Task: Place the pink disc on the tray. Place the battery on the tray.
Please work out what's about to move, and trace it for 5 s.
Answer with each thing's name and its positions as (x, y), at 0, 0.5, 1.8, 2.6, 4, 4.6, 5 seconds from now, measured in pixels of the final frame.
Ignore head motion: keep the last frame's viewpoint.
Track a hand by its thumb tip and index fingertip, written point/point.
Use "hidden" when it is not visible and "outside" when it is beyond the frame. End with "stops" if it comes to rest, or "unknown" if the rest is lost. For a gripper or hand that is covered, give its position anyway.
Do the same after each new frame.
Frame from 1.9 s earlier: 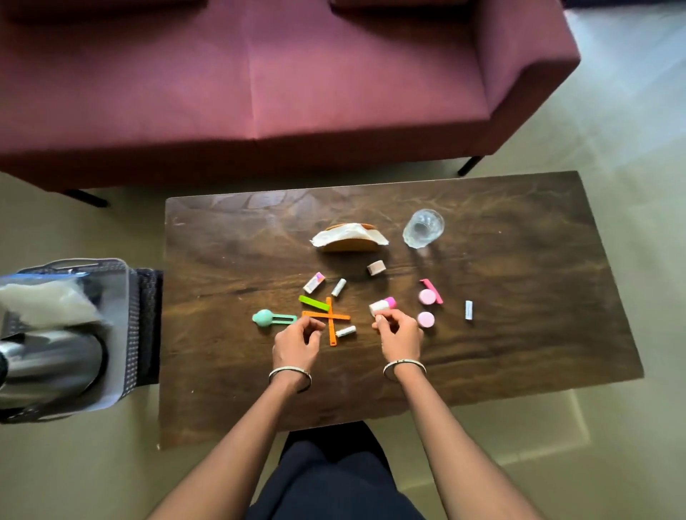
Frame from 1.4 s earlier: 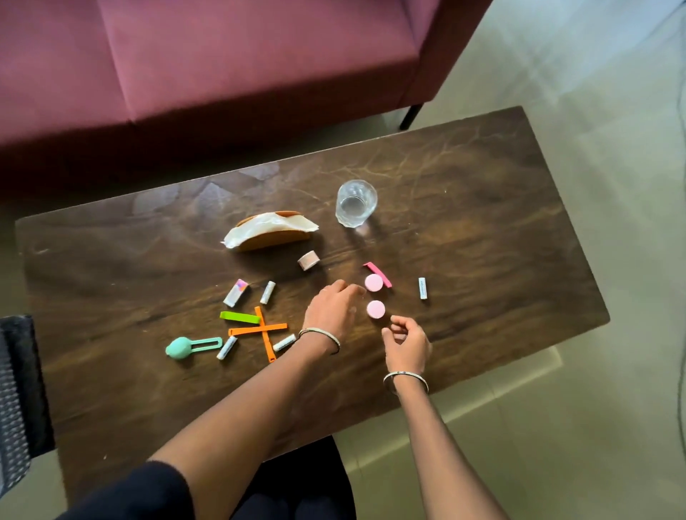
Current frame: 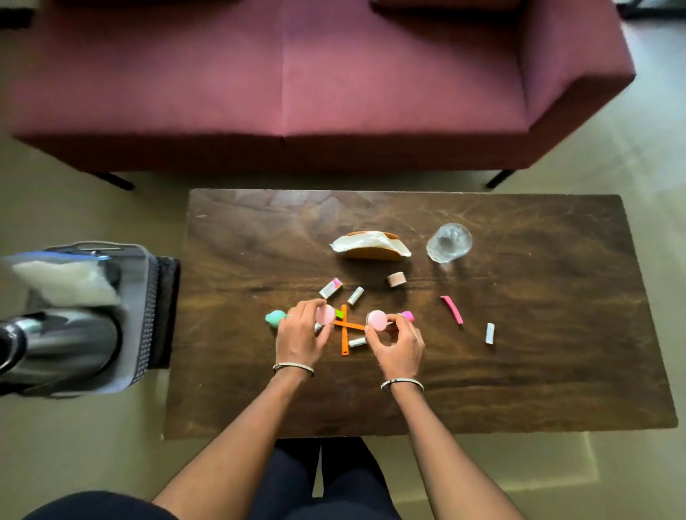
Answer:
pink disc: (325, 314) (155, 339) (130, 268) stops
pink disc: (376, 319) (233, 320) (141, 264) (148, 267) stops
left hand: (330, 326)/(323, 308) (167, 353)/(151, 332) (124, 267)/(126, 262) (129, 267)/(128, 257) (259, 364)/(260, 363) (316, 340)/(309, 333) (314, 334)/(309, 328)
right hand: (368, 330)/(383, 326) (223, 333)/(240, 323) (142, 271)/(148, 257) (151, 269)/(155, 261) (330, 371)/(325, 364) (368, 344)/(365, 357) (354, 332)/(362, 344)

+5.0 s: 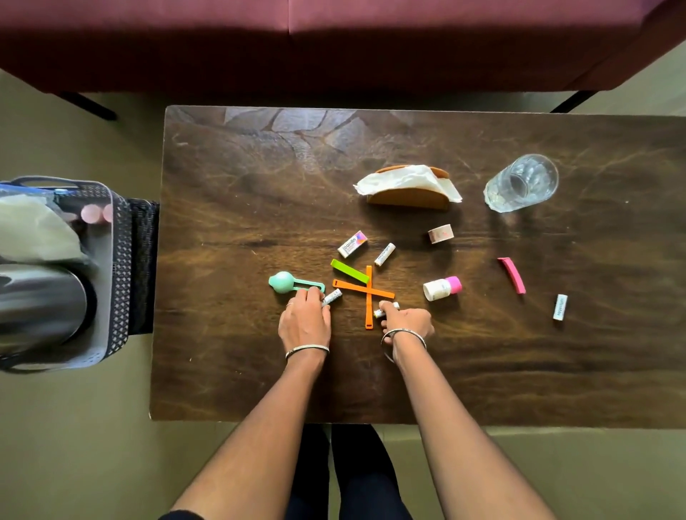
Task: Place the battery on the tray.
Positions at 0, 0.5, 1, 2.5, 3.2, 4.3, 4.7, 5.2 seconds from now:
white battery with yellow end: (331, 297) (286, 303) (114, 313) (82, 229) stops
white battery with yellow end: (386, 310) (347, 305) (194, 306) (96, 225) stops
left hand: (327, 303)/(320, 294) (283, 309)/(279, 301) (101, 317)/(94, 314) (80, 231)/(73, 223) (82, 231)/(72, 219) (73, 254)/(62, 240) (181, 270)/(178, 262) (366, 290)/(366, 287)
right hand: (378, 299)/(387, 314) (340, 300)/(345, 303) (182, 318)/(194, 307) (98, 226)/(99, 219) (94, 225)/(92, 218) (118, 239)/(112, 233) (235, 267)/(232, 261) (426, 300)/(424, 294)

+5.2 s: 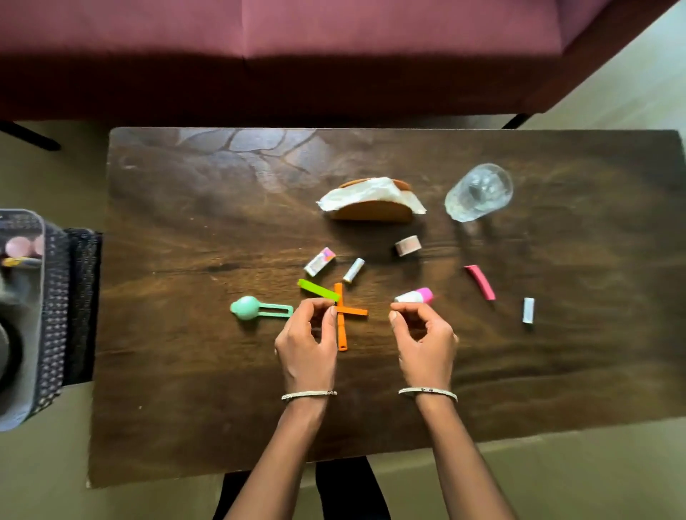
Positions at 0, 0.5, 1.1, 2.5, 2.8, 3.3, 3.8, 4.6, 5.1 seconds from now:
white battery with yellow end: (354, 270) (354, 270) (354, 270) (263, 349) (90, 438) outside outside (4, 284) (5, 274)
white battery with yellow end: (528, 310) (528, 310) (524, 308) (361, 320) (207, 385) outside outside (17, 273) (10, 274)
left hand: (331, 308)/(332, 305) (404, 275)/(407, 272) (400, 289)/(407, 284) (266, 354)/(259, 342) (84, 444)/(81, 437) outside outside (1, 290)/outside (2, 275)/outside
right hand: (395, 313)/(392, 307) (491, 310)/(492, 305) (519, 308)/(526, 310) (348, 322)/(356, 317) (201, 393)/(201, 382) outside outside (22, 278)/(20, 268) (13, 278)/(14, 270)

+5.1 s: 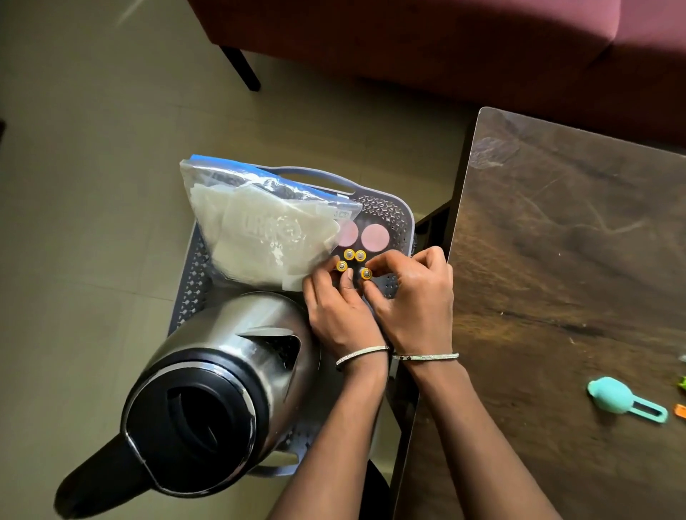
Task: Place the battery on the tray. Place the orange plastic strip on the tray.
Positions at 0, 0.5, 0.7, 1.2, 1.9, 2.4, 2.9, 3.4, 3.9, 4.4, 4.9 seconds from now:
orange plastic strip: (681, 412) (681, 412) (681, 412) (681, 412) (681, 412) (681, 412) (681, 412) (681, 412) (681, 412) outside outside
left hand: (345, 269)/(336, 258) (346, 272)/(337, 260) (345, 275)/(338, 261) (345, 278)/(333, 255) (345, 287)/(334, 260) (368, 339)/(369, 319) outside outside outside outside outside
right hand: (365, 279)/(374, 270) (359, 276)/(370, 271) (358, 276)/(371, 269) (359, 276)/(371, 266) (364, 279)/(374, 266) (422, 333)/(425, 330) outside outside outside outside outside

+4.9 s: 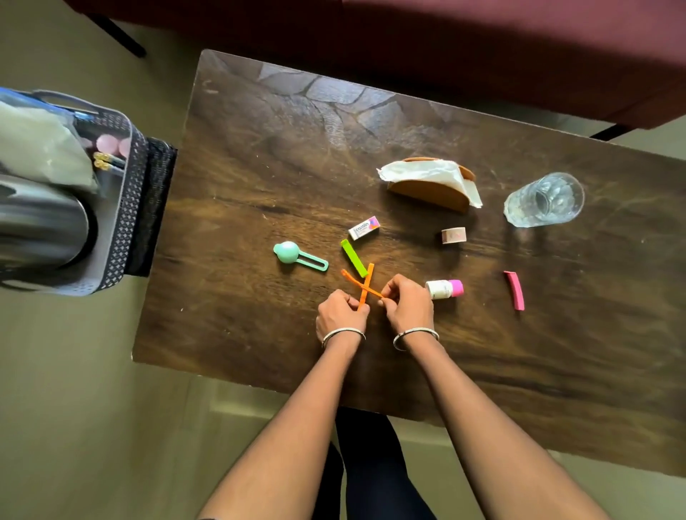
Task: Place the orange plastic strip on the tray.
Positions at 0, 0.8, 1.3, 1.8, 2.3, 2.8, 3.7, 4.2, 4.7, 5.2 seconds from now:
white battery with yellow end: (110, 167) (110, 167) (110, 167) (110, 167) (110, 167) (110, 167) (114, 153) (123, 160) (99, 142) (90, 150)
orange plastic strip: (367, 287) (171, 364) (19, 316) (66, 220) (103, 196) (111, 195) (98, 179) stops
orange plastic strip: (363, 286) (218, 357) (53, 316) (96, 225) (104, 194) (107, 191) (103, 180) stops
left hand: (367, 303)/(359, 306) (165, 392)/(172, 383) (19, 336)/(22, 332) (49, 240)/(66, 223) (96, 216)/(104, 207) (107, 212)/(115, 212) (87, 199)/(88, 181) (94, 185)/(90, 175) (84, 181)/(82, 169) (74, 153)/(88, 160)
right hand: (382, 300)/(383, 295) (211, 379)/(221, 375) (45, 339)/(60, 334) (94, 240)/(97, 242) (103, 202)/(109, 205) (110, 200)/(124, 202) (115, 158)/(126, 161) (123, 167)/(135, 166) (97, 149)/(107, 151) (94, 154)/(100, 143)

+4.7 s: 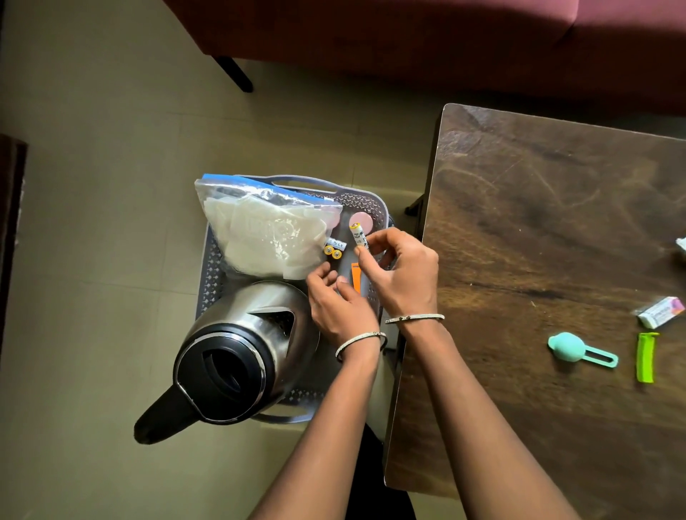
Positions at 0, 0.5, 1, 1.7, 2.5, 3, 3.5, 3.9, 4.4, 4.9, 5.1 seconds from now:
white battery with yellow end: (337, 243) (337, 243) (337, 243) (338, 247) (340, 251) (337, 251) (337, 256) (343, 261) (352, 257) stops
white battery with yellow end: (359, 237) (348, 246) (338, 260) (330, 278) (327, 269) (324, 266) (320, 264) (319, 268) (322, 266) (325, 262) (325, 261)
left hand: (336, 282)/(326, 266) (339, 255)/(342, 258) (344, 264)/(337, 265) (331, 282)/(326, 275) (327, 271)/(320, 275) (324, 270)/(316, 271) (318, 269)/(311, 270) (318, 276)/(314, 271) (320, 274)/(311, 266) (325, 267)/(316, 257) (325, 267)/(317, 259)
right hand: (361, 247)/(370, 248) (358, 253)/(359, 237) (372, 252)/(356, 231) (345, 230)/(339, 228) (358, 251)/(356, 242) (350, 251)/(353, 238) (325, 267)/(349, 249) (349, 267)/(355, 258) (362, 277)/(353, 263) (359, 283)/(350, 276) (361, 283)/(347, 274)

